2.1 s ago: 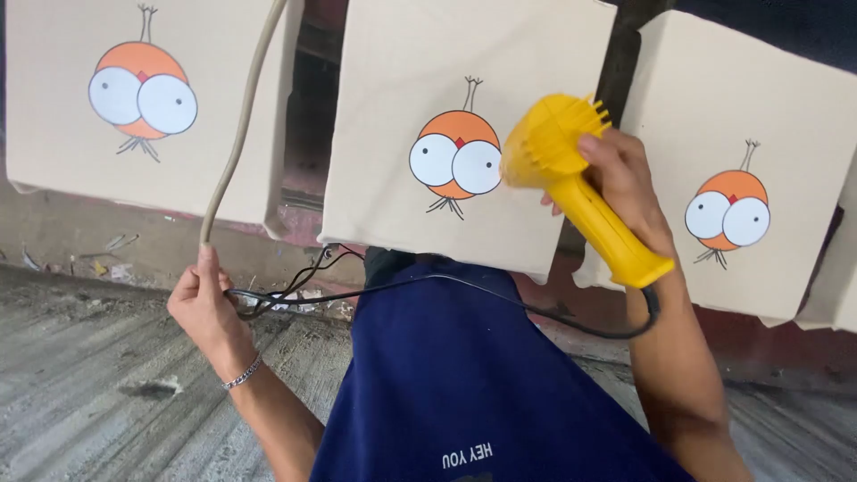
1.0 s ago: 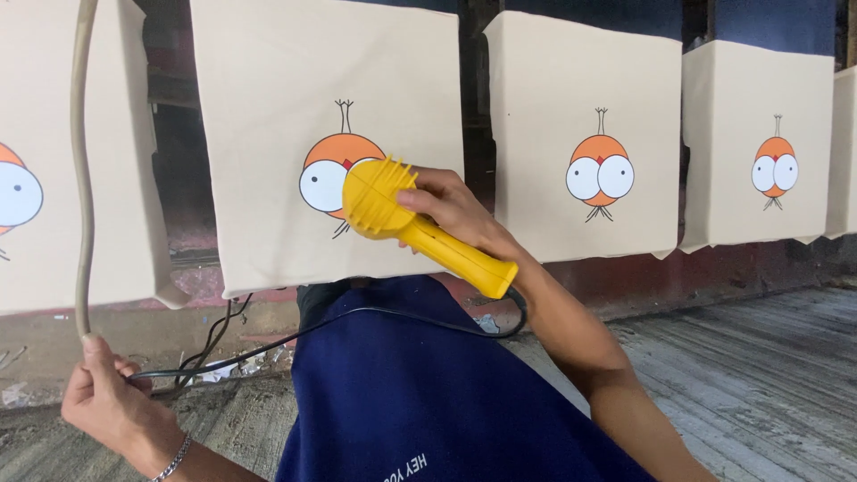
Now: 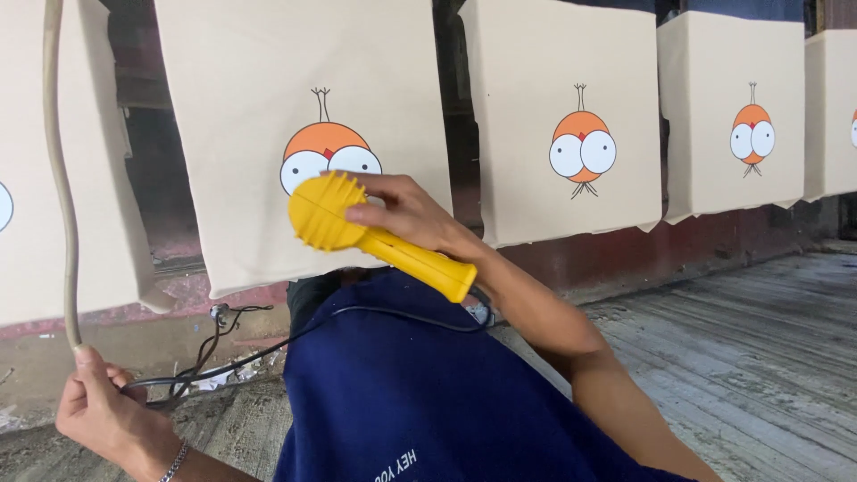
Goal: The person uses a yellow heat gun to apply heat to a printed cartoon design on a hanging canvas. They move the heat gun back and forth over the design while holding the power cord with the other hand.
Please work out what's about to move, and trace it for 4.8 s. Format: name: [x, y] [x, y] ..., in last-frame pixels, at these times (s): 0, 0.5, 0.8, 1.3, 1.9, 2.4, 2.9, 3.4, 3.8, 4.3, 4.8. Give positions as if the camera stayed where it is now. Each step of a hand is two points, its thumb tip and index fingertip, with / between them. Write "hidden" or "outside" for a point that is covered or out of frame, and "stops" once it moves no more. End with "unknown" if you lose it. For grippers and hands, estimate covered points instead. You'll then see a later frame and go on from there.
yellow heat gun: [359, 228] [382, 203] [373, 162] [341, 154] [337, 66] [318, 41] [290, 76] [173, 123] outside outside outside
beige and black power cord: [72, 332] [61, 340] [63, 340] [65, 348] [45, 371] outside outside outside outside outside outside
left hand: [79, 350]/[122, 377] [69, 359]/[103, 380] [66, 355]/[104, 379] [68, 362]/[108, 385] [46, 387]/[90, 398] outside outside outside outside outside outside
right hand: [347, 210]/[320, 186] [360, 183]/[349, 167] [367, 135]/[363, 147] [333, 121]/[333, 144] [331, 17]/[309, 34] outside [291, 21]/[283, 33] [200, 98]/[175, 65] outside outside outside

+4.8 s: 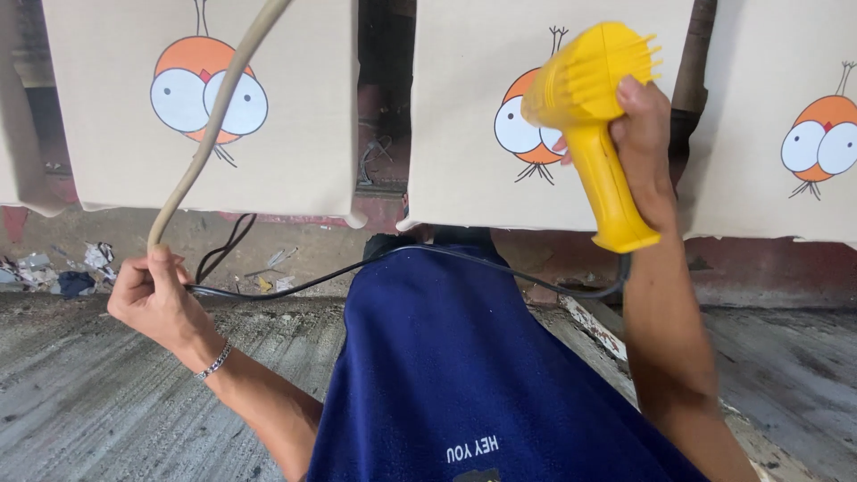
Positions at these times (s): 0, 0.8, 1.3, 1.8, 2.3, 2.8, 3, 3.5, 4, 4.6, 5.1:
yellow heat gun: [592, 114] [624, 149] [581, 146] [597, 71] [633, 79] [688, 100] [691, 121] [687, 106] [647, 162] [646, 105] [632, 120]
beige and black power cord: [157, 234] [196, 220] [180, 226] [201, 210] [207, 206] [205, 208] [215, 214] [272, 275] [292, 294] [299, 299] [311, 299]
left hand: [155, 245]/[176, 270] [194, 228]/[211, 254] [179, 231]/[197, 258] [202, 224]/[216, 243] [205, 220]/[218, 243] [209, 219]/[222, 251] [217, 221]/[236, 256] [274, 286]/[291, 307] [294, 303]/[312, 321] [304, 303]/[316, 324] [313, 306]/[323, 322]
right hand: [622, 78]/[574, 91] [659, 116]/[609, 118] [600, 114]/[552, 118] [625, 32]/[588, 36] [670, 44]/[627, 54] [746, 65]/[681, 63] [748, 89]/[679, 89] [727, 75]/[679, 77] [668, 137]/[614, 147] [678, 69]/[618, 68] [676, 84]/[598, 88]

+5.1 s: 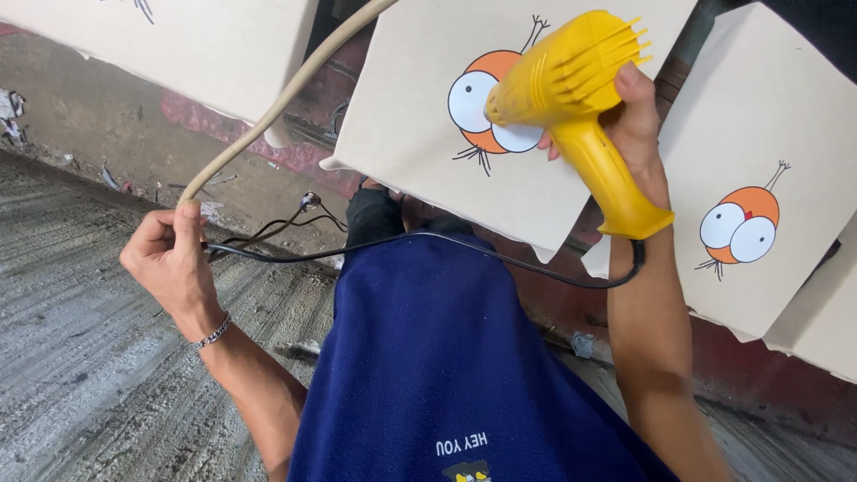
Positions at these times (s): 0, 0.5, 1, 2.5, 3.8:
yellow heat gun: [573, 104] [571, 157] [536, 211] [613, 21] [635, 11]
beige and black power cord: [190, 191] [188, 198] [195, 184] [82, 44] [72, 1]
left hand: [189, 198]/[199, 222] [188, 209]/[199, 234] [199, 190]/[209, 212] [79, 51]/[101, 97] [65, 4]/[88, 59]
right hand: [620, 71]/[555, 64] [584, 137]/[562, 118] [542, 190]/[510, 145] outside outside

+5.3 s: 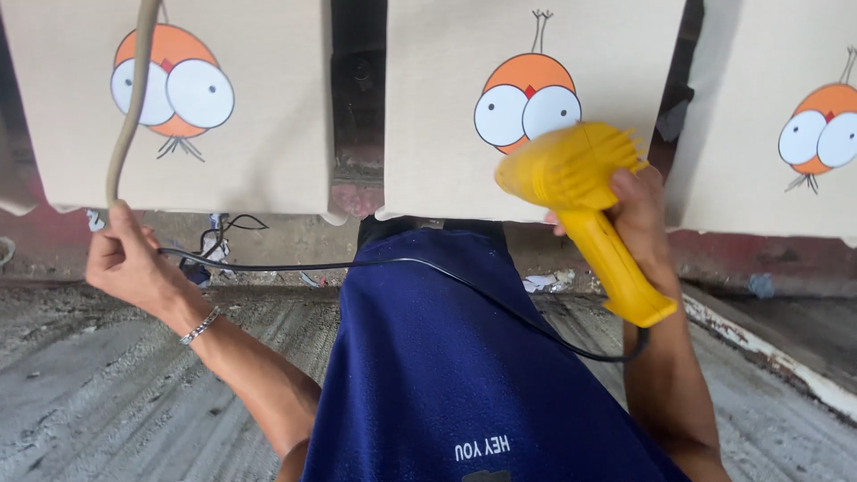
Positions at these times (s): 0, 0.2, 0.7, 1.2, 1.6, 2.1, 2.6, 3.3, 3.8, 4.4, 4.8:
yellow heat gun: [578, 198] [588, 195] [606, 178] [589, 191] [568, 156] [542, 174] [537, 124] [543, 119] [549, 86] [604, 96] [620, 92]
beige and black power cord: [113, 191] [105, 179] [128, 179] [147, 182] [145, 201] [169, 193] [186, 196] [177, 191] [219, 177] [244, 160] [250, 153]
left hand: [116, 207]/[143, 253] [106, 194]/[141, 242] [128, 191]/[160, 234] [147, 196]/[171, 230] [145, 215]/[165, 245] [169, 201]/[188, 226] [187, 207]/[201, 230] [176, 204]/[194, 235] [219, 188]/[230, 217] [244, 171]/[252, 201] [249, 166]/[253, 205]
right hand: [608, 172]/[567, 163] [611, 170]/[571, 179] [645, 153]/[614, 143] [631, 169]/[588, 151] [605, 133]/[573, 136] [547, 151]/[530, 154] [558, 87]/[535, 95] [558, 85]/[554, 114] [578, 44]/[548, 55] [643, 57]/[596, 65] [655, 59]/[612, 66]

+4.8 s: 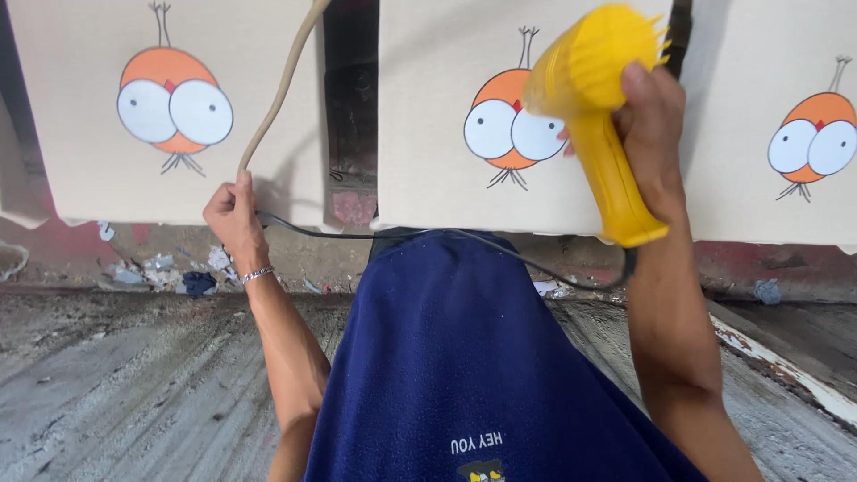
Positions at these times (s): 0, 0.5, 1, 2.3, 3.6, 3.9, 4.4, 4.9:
yellow heat gun: [595, 100] [652, 150] [638, 113] [579, 90] [656, 85] [650, 87] [650, 112] [616, 49]
beige and black power cord: [245, 161] [233, 168] [229, 167] [242, 173] [247, 173] stops
left hand: [245, 173]/[248, 211] [233, 179]/[241, 216] [229, 180]/[241, 213] [243, 185]/[250, 214] [245, 184]/[254, 213] stops
right hand: [624, 69]/[589, 75] [696, 122]/[648, 120] [677, 72]/[649, 78] [604, 54]/[579, 65] [697, 44]/[654, 57] [679, 56]/[661, 51] [679, 79]/[654, 80] [646, 21]/[649, 40]

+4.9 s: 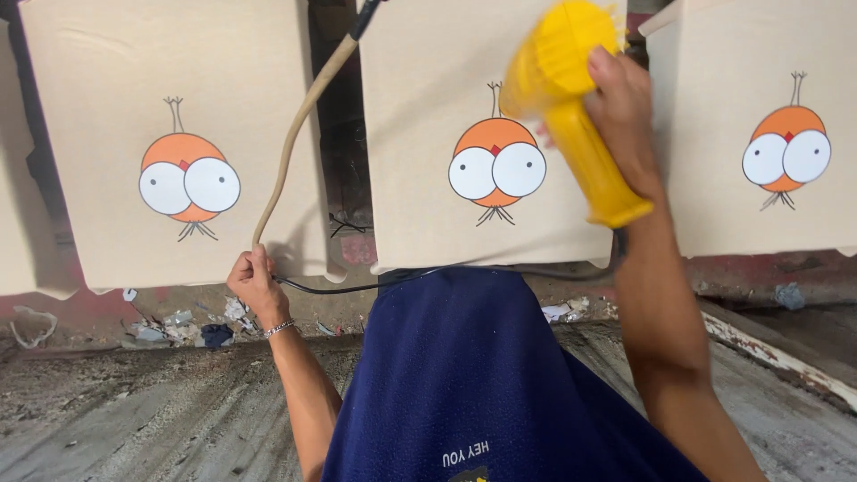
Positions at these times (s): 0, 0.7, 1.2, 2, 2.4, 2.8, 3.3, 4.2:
yellow heat gun: [569, 96] [562, 73] [523, 126] [88, 251] [97, 250] [98, 261] [58, 240] [146, 246]
beige and black power cord: [257, 236] [261, 232] [221, 242] outside outside outside outside outside
left hand: [258, 245]/[265, 276] [259, 243]/[269, 270] [221, 255]/[235, 278] outside outside outside outside outside
right hand: [591, 72]/[597, 87] [585, 15]/[557, 40] [569, 79]/[515, 98] [60, 229]/[94, 221] [77, 231]/[117, 231] [77, 241]/[113, 240] [27, 223]/[82, 225] [120, 229]/[170, 216]

